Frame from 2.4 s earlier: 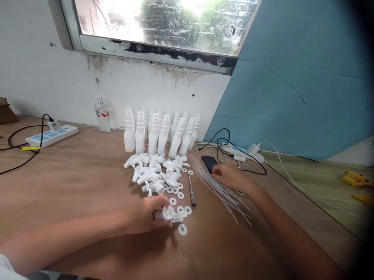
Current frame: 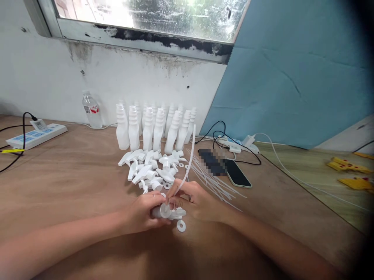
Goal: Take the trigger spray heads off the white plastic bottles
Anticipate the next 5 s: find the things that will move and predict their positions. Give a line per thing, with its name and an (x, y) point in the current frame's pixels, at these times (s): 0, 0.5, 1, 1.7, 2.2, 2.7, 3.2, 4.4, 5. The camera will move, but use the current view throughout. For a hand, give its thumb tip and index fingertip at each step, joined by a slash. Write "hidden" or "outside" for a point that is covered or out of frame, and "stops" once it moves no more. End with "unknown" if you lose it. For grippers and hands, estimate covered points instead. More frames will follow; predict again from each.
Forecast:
white trigger spray head: (165, 212) (165, 213) (165, 213) (164, 214) (163, 213) (164, 212) (184, 246) outside (370, 91)
thin white dip tube: (189, 164) (184, 174) (179, 180) (169, 195) (172, 193) (168, 192) (193, 183) (240, 126) (249, 159)
white plastic bottle: (122, 129) (122, 129) (122, 129) (122, 129) (122, 129) (122, 129) (122, 129) (120, 139) (144, 199)
right hand: (170, 200)/(170, 202) (172, 203)/(172, 206) (171, 203)/(172, 206) (169, 205)/(174, 211) (170, 205)/(174, 212) (168, 203)/(171, 206) (187, 228)/(176, 222) outside/(336, 94) outside/(309, 99)

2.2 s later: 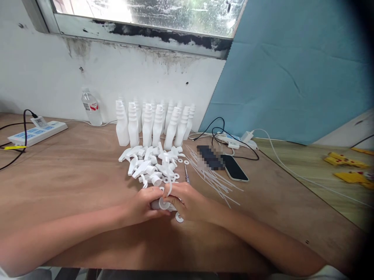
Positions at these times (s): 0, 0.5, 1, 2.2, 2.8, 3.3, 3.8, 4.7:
white trigger spray head: (162, 205) (163, 203) (181, 231) (369, 81) (350, 81) (361, 80) (279, 122) (193, 167)
thin white dip tube: (170, 185) (167, 184) (191, 174) (235, 119) (242, 149) (235, 146) hidden hidden
white plastic bottle: (122, 125) (122, 125) (122, 125) (120, 133) (143, 189) (161, 213) (174, 200) (171, 202)
left hand: (170, 213)/(168, 204) (169, 211)/(169, 199) (181, 216)/(179, 172) (146, 131)/(143, 123) (173, 171)/(168, 169) (199, 194)/(187, 185) (200, 197)/(199, 176) (170, 235)/(178, 114)
right hand: (168, 197)/(172, 203) (166, 195)/(169, 197) (184, 216)/(174, 210) (373, 87)/(324, 85) (364, 88)/(297, 90) (325, 103)/(300, 94) unknown

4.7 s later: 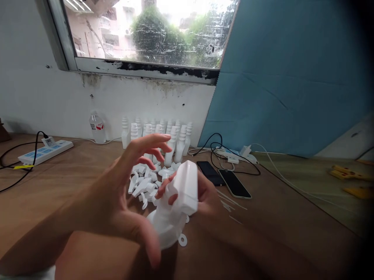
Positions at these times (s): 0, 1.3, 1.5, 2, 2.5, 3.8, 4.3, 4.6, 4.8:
white trigger spray head: (186, 187) (167, 172) (169, 175) (171, 178) (170, 179) (174, 184) (170, 181) (171, 180) (174, 184)
white plastic bottle: (168, 222) (162, 220) (162, 224) (163, 226) (162, 228) (163, 232) (162, 236) (164, 233) (166, 237)
left hand: (164, 252)/(170, 144) (151, 178)/(168, 168) (151, 179)/(168, 171) (153, 183)/(171, 173) (153, 186)/(173, 175) (154, 189)/(172, 180) (151, 183)/(167, 163) (86, 121)/(93, 101) (122, 160)/(128, 156)
right hand: (171, 202)/(173, 179) (170, 192)/(160, 185) (165, 197)/(162, 181) (168, 196)/(161, 187) (171, 197)/(162, 183) (162, 200)/(160, 182) (165, 213)/(159, 212) (161, 208)/(156, 214) (161, 207)/(152, 212)

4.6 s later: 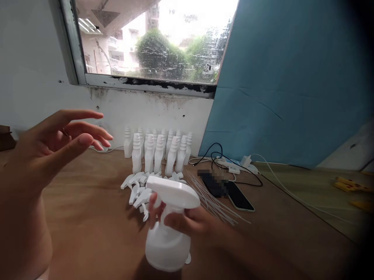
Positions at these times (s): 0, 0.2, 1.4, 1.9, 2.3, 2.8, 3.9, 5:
white trigger spray head: (174, 193) (177, 197) (49, 131) stops
white plastic bottle: (168, 243) (169, 247) (63, 158) stops
white trigger spray head: hidden hidden (145, 197) (145, 197) (144, 195) (144, 201) (166, 257) (166, 257)
white ring gasket: (188, 259) (188, 259) (188, 259) (188, 259) (185, 252) (185, 249) (170, 241) (170, 242)
left hand: (99, 137)/(106, 119) (127, 171)/(132, 167) (75, 162)/(57, 165) (71, 163)/(48, 158) (145, 195)/(149, 185) (144, 203)/(150, 196) (166, 260)/(174, 248) (168, 262)/(174, 250)
right hand: (164, 219)/(159, 225) (164, 219)/(154, 224) (196, 194)/(193, 190) (192, 206)/(189, 208) (191, 263)/(181, 255) (184, 251)/(187, 253) (180, 246)/(172, 245) (178, 258)/(171, 250)

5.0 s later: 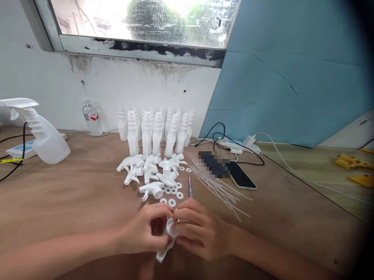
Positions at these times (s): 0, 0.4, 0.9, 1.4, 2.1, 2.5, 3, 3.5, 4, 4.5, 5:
white trigger spray head: (167, 237) (166, 242) (167, 239) (166, 242) (167, 246) (166, 243) (171, 242) (173, 239) (170, 242) (171, 245) (172, 246)
thin white dip tube: hidden hidden hidden hidden hidden hidden hidden (209, 180) (207, 154) (227, 191) (234, 206)
left hand: (170, 241)/(175, 229) (169, 243)/(172, 230) (169, 243)/(171, 229) (170, 241)/(170, 233) (167, 239)/(160, 240) (169, 240)/(165, 239) (167, 246)/(173, 238) (169, 241)/(175, 236) (166, 238)/(174, 224) (170, 247)/(178, 229) (170, 246)/(180, 231)
right hand: (180, 238)/(172, 232) (179, 239)/(169, 235) (180, 237)/(172, 232) (181, 237)/(173, 235) (177, 242)/(168, 226) (175, 244)/(172, 236) (188, 221)/(182, 214) (204, 178)/(206, 179) (199, 175)/(200, 176) (180, 219)/(181, 218) (179, 226)/(176, 231)

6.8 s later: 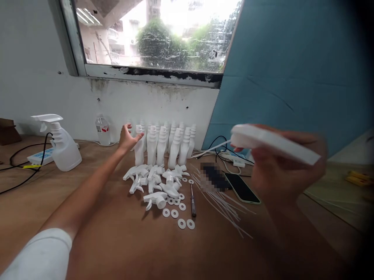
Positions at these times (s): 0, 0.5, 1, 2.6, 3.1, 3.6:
white trigger spray head: (272, 142) (328, 109) (354, 104) (217, 189) (214, 195) (197, 182)
thin white dip tube: (210, 149) (220, 136) (239, 130) hidden hidden hidden
white plastic bottle: (139, 147) (126, 146) (145, 178) (191, 240) (192, 244) (183, 234)
left hand: (143, 135)/(134, 125) (142, 132)/(142, 125) (170, 168)/(175, 163) (203, 243)/(213, 219) (192, 238)/(204, 196) (183, 185)/(192, 172)
right hand: (248, 151)/(279, 137) (342, 114)/(299, 106) outside/(331, 100) (229, 211)/(218, 170) (211, 228)/(212, 178) (198, 212)/(187, 179)

